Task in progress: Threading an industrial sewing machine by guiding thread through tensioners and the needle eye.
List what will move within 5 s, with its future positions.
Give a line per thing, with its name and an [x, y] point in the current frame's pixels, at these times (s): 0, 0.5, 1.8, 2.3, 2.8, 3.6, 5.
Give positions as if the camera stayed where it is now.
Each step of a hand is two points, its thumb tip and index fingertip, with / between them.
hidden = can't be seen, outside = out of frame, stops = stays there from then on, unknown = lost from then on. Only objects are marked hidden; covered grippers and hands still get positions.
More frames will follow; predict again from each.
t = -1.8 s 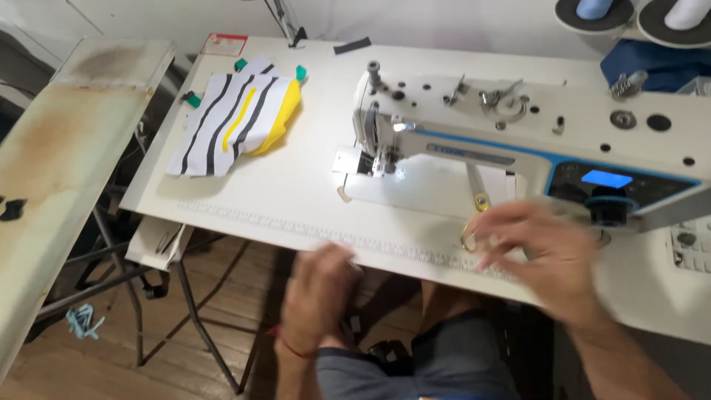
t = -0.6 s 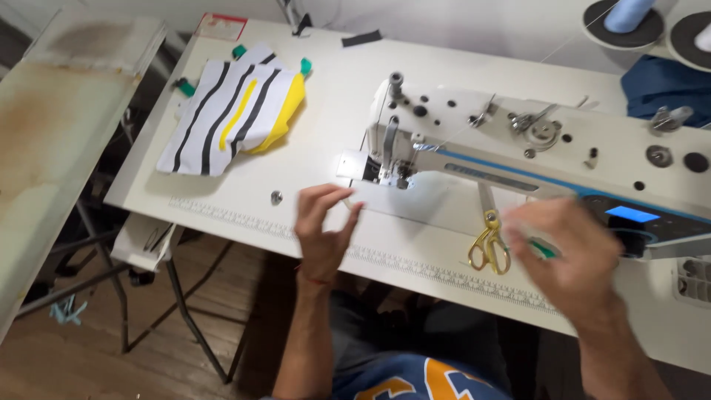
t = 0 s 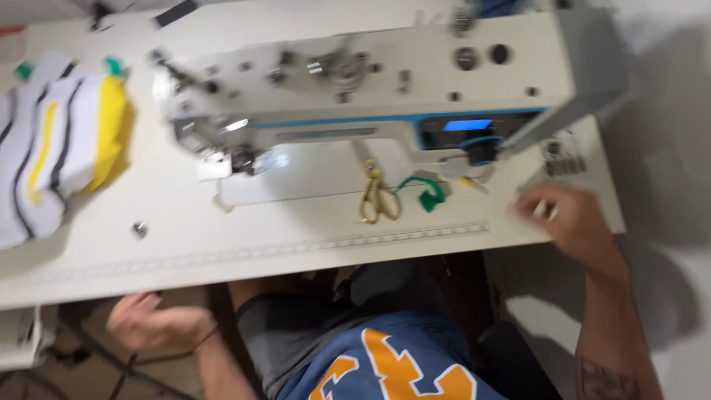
white sewing thread: hidden hidden hidden hidden [233, 146] [203, 164] [322, 136]
left hand: [119, 320]/[143, 300] [128, 308]/[148, 296] [114, 314]/[131, 312] [244, 154]/[213, 162] [235, 171]/[233, 166] [199, 216]/[205, 210] [309, 171]/[303, 128]
right hand: [516, 211]/[516, 210] [555, 156]/[559, 144] [550, 172]/[557, 174] [296, 225]/[298, 211] [243, 182]/[225, 153] [352, 302]/[344, 304] [344, 139]/[336, 122]

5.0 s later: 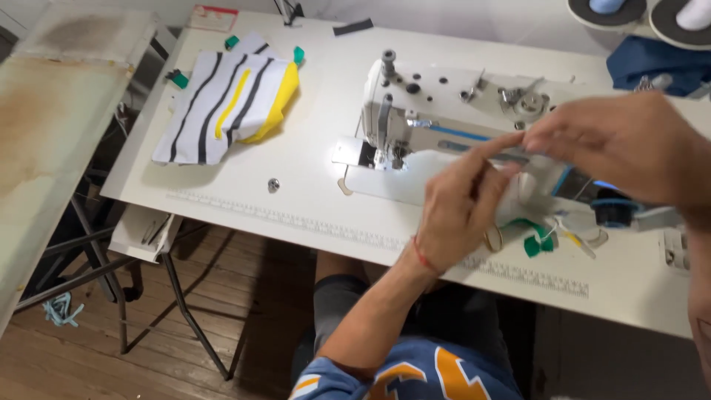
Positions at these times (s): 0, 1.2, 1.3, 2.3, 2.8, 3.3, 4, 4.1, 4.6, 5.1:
white sewing thread: [522, 147] [522, 122] [523, 123] [518, 123] [516, 123] [527, 117] [524, 132] [523, 133] [516, 140] [512, 143]
left hand: [508, 169]/[517, 135] [511, 130]/[507, 132] [509, 131]/[506, 132] [499, 134]/[495, 135] [504, 142]/[499, 142] [504, 137]/[519, 145] [519, 158]/[513, 154] [514, 159]/[509, 150] [498, 166]/[490, 167] [488, 181]/[479, 183]
right hand: [537, 155]/[525, 141] [551, 117]/[548, 103] [553, 134]/[545, 124] [562, 121]/[553, 109] [542, 81]/[545, 78] [563, 94]/[554, 86] [573, 101]/[557, 87] [577, 103]/[559, 85] [556, 80]/[565, 75] [553, 74]/[566, 70]

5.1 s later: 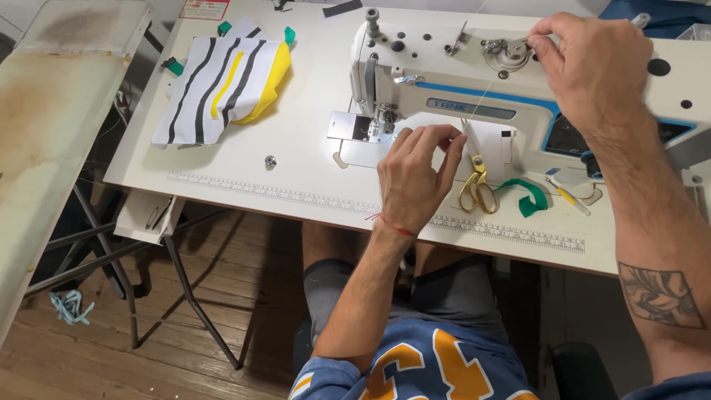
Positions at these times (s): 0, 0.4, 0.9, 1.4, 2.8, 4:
white sewing thread: [482, 98] [483, 99] [483, 99] [485, 107] [490, 110] [495, 121]
left hand: [462, 137]/[455, 141] [459, 142]/[453, 153] [461, 140]/[455, 148] [468, 152]/[462, 157] [478, 168]/[466, 174] [487, 191]/[470, 198]
right hand: [526, 38]/[539, 34] [527, 38]/[536, 37] [523, 34]/[530, 33] [526, 34]/[531, 34] [536, 85]/[522, 27] [548, 46]/[524, 31]

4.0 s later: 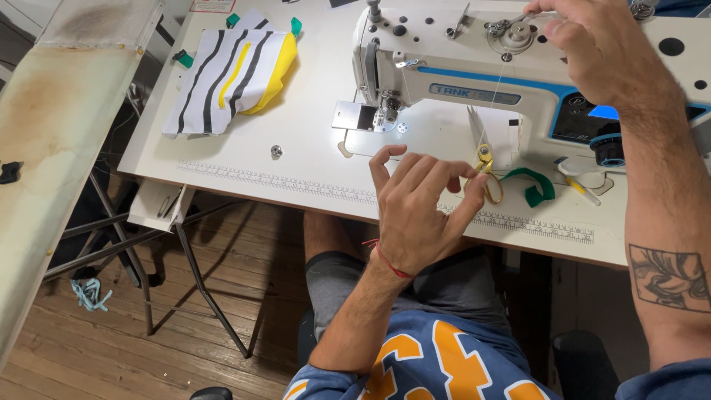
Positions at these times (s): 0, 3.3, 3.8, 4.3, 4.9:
white sewing thread: [494, 102] [479, 160] [478, 168] [478, 169] [476, 174]
left hand: [486, 174]/[470, 182] [458, 279]/[437, 284] [454, 306]/[430, 304] [448, 305]/[426, 308] [443, 303]/[424, 308]
right hand: [553, 26]/[530, 13] [561, 11]/[535, 8] unknown

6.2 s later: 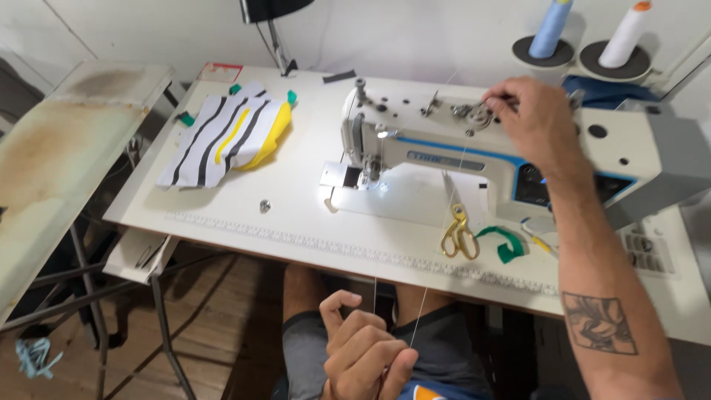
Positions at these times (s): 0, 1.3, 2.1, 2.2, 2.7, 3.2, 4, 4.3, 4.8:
white sewing thread: [441, 231] [432, 216] [431, 220] [431, 222] [433, 215] [433, 213] [432, 219] stops
left hand: [411, 344]/[402, 361] [379, 339]/[394, 331] [382, 341]/[395, 333] [383, 341]/[395, 335] [391, 321]/[400, 329] [392, 320]/[401, 323] [392, 329]/[399, 333] [390, 332]/[398, 336] [390, 338]/[402, 340]

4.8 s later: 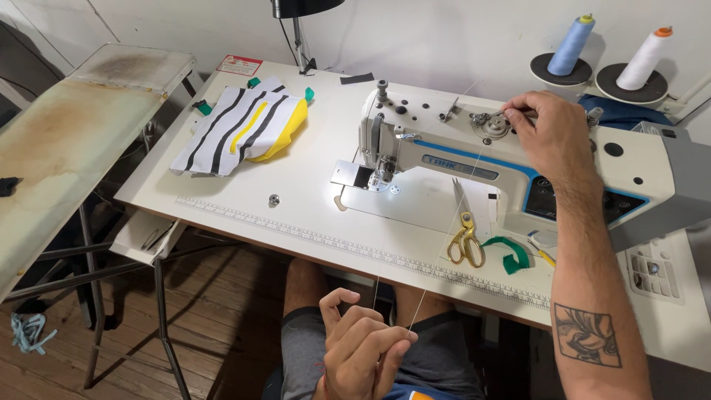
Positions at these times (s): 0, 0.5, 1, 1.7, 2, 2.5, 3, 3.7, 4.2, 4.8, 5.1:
left hand: [400, 336]/[410, 339] [402, 340]/[410, 342] [401, 342]/[409, 341] [402, 339]/[409, 338] [401, 337]/[409, 337] [402, 335]/[410, 338] [403, 336]/[410, 338] [407, 338]/[411, 349] [406, 337]/[411, 347] [431, 332]/[435, 347] [430, 334]/[431, 348]

